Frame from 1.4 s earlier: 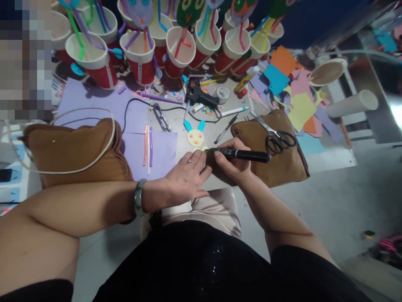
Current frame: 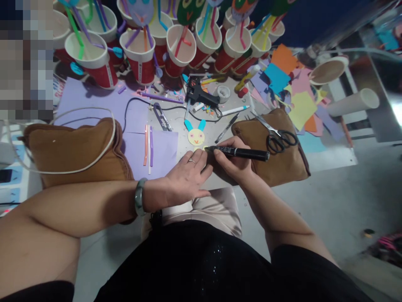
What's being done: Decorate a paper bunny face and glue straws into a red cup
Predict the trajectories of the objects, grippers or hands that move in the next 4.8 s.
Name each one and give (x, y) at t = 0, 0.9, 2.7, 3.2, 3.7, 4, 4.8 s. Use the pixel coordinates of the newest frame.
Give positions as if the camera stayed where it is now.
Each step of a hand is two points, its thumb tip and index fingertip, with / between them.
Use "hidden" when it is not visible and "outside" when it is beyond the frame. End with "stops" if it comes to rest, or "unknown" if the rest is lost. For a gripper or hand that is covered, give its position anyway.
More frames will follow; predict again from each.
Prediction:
black marker pen: (239, 153) (237, 153) hidden hidden hidden (250, 144) (236, 153)

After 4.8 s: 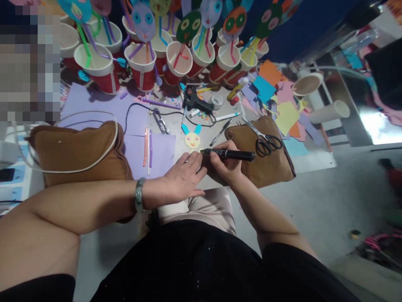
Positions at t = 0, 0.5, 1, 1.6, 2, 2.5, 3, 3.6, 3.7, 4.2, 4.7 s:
black marker pen: (229, 154) (230, 154) (231, 153) (235, 153) (240, 155) (232, 154) stops
right hand: (210, 153)/(215, 151) (211, 153)/(216, 153) (213, 152)/(218, 151) (215, 151)/(219, 152) (218, 152)/(222, 150) (213, 154)/(218, 148) stops

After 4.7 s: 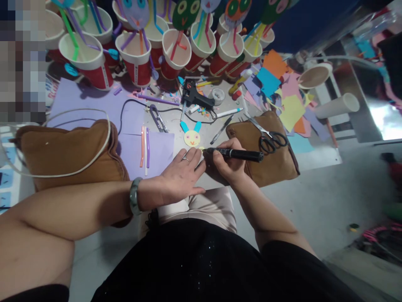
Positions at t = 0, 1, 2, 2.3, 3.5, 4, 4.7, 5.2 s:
black marker pen: (234, 154) (234, 154) (234, 154) (237, 153) (246, 165) (237, 164) (224, 159) (222, 159)
left hand: (204, 188)/(205, 159) (204, 188)/(206, 159) (204, 188)/(206, 159) (203, 188)/(205, 159) (204, 195)/(212, 168) (200, 194)/(205, 164) (202, 193)/(202, 164) (201, 194)/(198, 166)
right hand: (212, 152)/(218, 151) (212, 151)/(218, 151) (212, 151)/(218, 149) (214, 151)/(221, 150) (228, 159)/(234, 143) (218, 161)/(222, 156) (206, 158)/(212, 154) (205, 158)/(210, 155)

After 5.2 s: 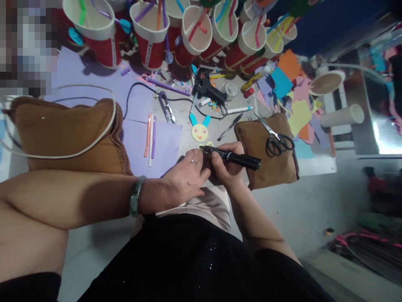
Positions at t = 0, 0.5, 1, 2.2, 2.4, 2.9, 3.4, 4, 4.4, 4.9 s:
black marker pen: (231, 156) (233, 158) (233, 158) (239, 160) (229, 165) (220, 159) (240, 151) (226, 156) (223, 156) (237, 153)
right hand: (212, 153)/(219, 151) (213, 154)/(218, 152) (213, 154)/(218, 151) (217, 154)/(226, 148) (209, 158)/(219, 151) (204, 154)/(212, 145) (223, 147)/(228, 146) (213, 151)/(218, 131) (210, 151)/(214, 131) (220, 148)/(220, 144)

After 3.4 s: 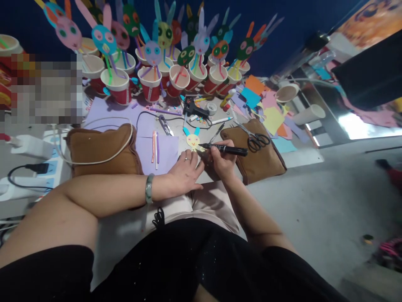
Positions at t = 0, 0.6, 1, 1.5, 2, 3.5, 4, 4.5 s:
black marker pen: (224, 148) (215, 154) (213, 155) (223, 151) (218, 155) stops
right hand: (211, 147)/(215, 147) (204, 152)/(206, 137) (202, 152)/(203, 137) (209, 149)/(210, 147) (204, 154)/(207, 152) stops

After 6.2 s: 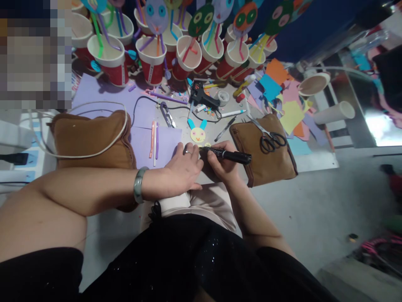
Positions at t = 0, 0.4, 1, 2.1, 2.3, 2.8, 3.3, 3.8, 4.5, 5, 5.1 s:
black marker pen: (226, 155) (227, 156) (228, 155) (227, 155) (228, 155) (229, 156) (227, 155) (226, 155) (226, 154) (241, 155) (242, 153)
right hand: (208, 153)/(212, 151) (208, 153)/(212, 152) (210, 152)/(214, 151) (209, 151)/(214, 151) (210, 152)/(214, 151) (210, 152)/(214, 151) (209, 150)/(214, 150) (209, 150)/(213, 150) (208, 151)/(213, 149) (221, 147)/(225, 147) (223, 145)/(227, 147)

